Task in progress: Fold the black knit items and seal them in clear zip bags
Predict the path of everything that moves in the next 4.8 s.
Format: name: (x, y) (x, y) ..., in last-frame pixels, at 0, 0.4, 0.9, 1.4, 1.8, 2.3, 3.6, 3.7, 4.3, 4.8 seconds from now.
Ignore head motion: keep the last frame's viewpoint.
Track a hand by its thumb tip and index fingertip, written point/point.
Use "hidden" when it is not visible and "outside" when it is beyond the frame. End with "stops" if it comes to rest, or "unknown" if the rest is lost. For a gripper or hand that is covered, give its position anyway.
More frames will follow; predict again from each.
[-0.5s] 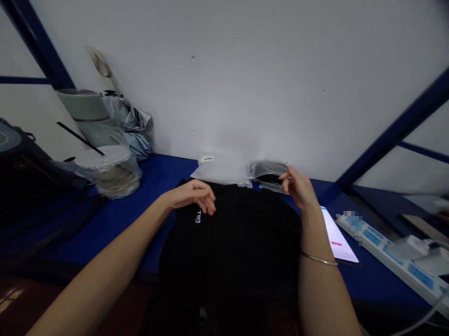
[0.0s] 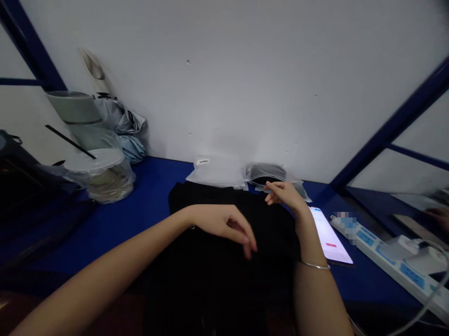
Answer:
clear zip bag with black item: (266, 175) (266, 175) (266, 175) (268, 173) (268, 172) (230, 184) (226, 186) (225, 186) stops
left hand: (250, 241)/(262, 253) (263, 280)/(285, 253) (261, 242)/(246, 237) (233, 206)/(228, 209) (225, 194)/(226, 176) (219, 188)/(214, 170) (213, 182)/(220, 180) (213, 182)/(220, 180) (205, 175)/(209, 182) (218, 182)/(218, 174)
right hand: (263, 182)/(263, 190) (274, 163)/(272, 162) (259, 185)/(255, 173) (268, 177)/(263, 176) (266, 170)/(258, 166) (233, 177)/(227, 176) (219, 181)/(218, 180) (221, 180)/(220, 179) (229, 178)/(231, 175) (231, 181)/(229, 183)

